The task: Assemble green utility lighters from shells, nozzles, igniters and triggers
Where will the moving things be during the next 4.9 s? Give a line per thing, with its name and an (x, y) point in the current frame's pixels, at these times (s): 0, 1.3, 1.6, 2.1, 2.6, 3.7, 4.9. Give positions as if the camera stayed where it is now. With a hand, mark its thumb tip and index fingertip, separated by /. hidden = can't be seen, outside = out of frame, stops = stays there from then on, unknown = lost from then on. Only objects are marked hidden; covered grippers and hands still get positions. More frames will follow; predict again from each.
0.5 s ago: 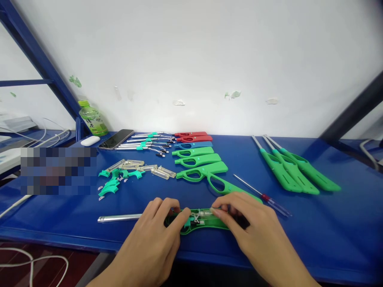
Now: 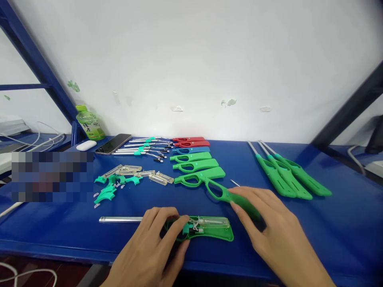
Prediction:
green utility lighter with metal nozzle: (200, 228) (188, 227) (188, 229) (188, 229) (188, 229) (195, 230) (198, 227)
green lighter cover shell: (235, 200) (193, 225) (191, 227) (191, 227) (192, 227) (200, 229) (204, 227)
left hand: (179, 235)/(189, 217) (145, 217)/(159, 205) (152, 220)/(166, 210) (155, 220)/(170, 212) (156, 221)/(169, 220) (152, 220)/(176, 213) (165, 215)/(174, 207)
right hand: (236, 203)/(229, 193) (214, 236)/(199, 221) (215, 240)/(200, 223) (215, 236)/(200, 221) (214, 233)/(196, 224) (226, 244)/(204, 219) (217, 236)/(206, 215)

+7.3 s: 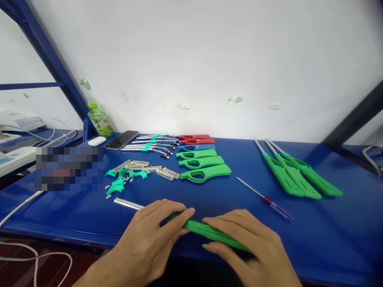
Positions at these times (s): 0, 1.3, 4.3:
green utility lighter with metal nozzle: (200, 229) (196, 221) (188, 217)
green lighter cover shell: (206, 228) (202, 220) hidden
left hand: (180, 225)/(195, 213) (177, 217)/(198, 209) (125, 173)/(127, 178)
right hand: (206, 239)/(204, 222) (221, 220)/(215, 210) (261, 208)/(259, 198)

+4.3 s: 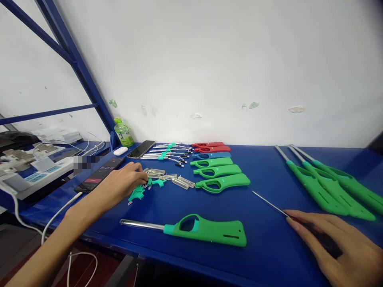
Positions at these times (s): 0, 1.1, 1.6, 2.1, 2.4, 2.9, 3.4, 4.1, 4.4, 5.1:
screwdriver with red and clear handle: (290, 217) (290, 217) (321, 214) (356, 186) (301, 190) (302, 191) (293, 201) (270, 204) (264, 198) (256, 206)
left hand: (144, 180)/(146, 185) (149, 184)/(147, 178) (167, 198)/(161, 204) (237, 214)/(242, 206) (237, 208)/(243, 213) (241, 213)/(245, 217) (239, 220)/(244, 226) (235, 222)/(243, 230) (232, 225)/(243, 230) (239, 238)/(242, 227)
right hand: (290, 226)/(286, 213) (292, 228)/(286, 214) (323, 217)/(332, 208) (334, 166)/(338, 149) (299, 179)/(294, 177) (304, 183)/(292, 177) (291, 197)/(287, 194) (262, 194)/(250, 192) (259, 192)/(235, 182) (247, 199)/(220, 183)

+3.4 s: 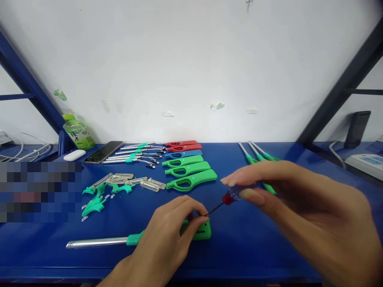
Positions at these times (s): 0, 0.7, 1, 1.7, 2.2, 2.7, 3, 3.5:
green utility lighter with metal nozzle: (183, 230) (173, 231) (172, 229) (171, 230) (171, 230) stops
screwdriver with red and clear handle: (228, 199) (213, 203) (212, 196) (203, 206) (212, 204) (206, 202) (218, 200) (203, 200)
left hand: (204, 217)/(208, 221) (201, 218)/(208, 224) (198, 223)/(208, 225) (204, 233)/(208, 222) (205, 230)/(207, 220) (205, 231)/(206, 223) (205, 230)/(208, 220) (199, 212)/(203, 224)
right hand: (236, 191)/(233, 189) (218, 191)/(205, 190) (217, 188)/(195, 181) (205, 197)/(180, 185) (222, 195)/(194, 190) (218, 191)/(191, 180) (202, 194)/(214, 198) (203, 197)/(196, 189)

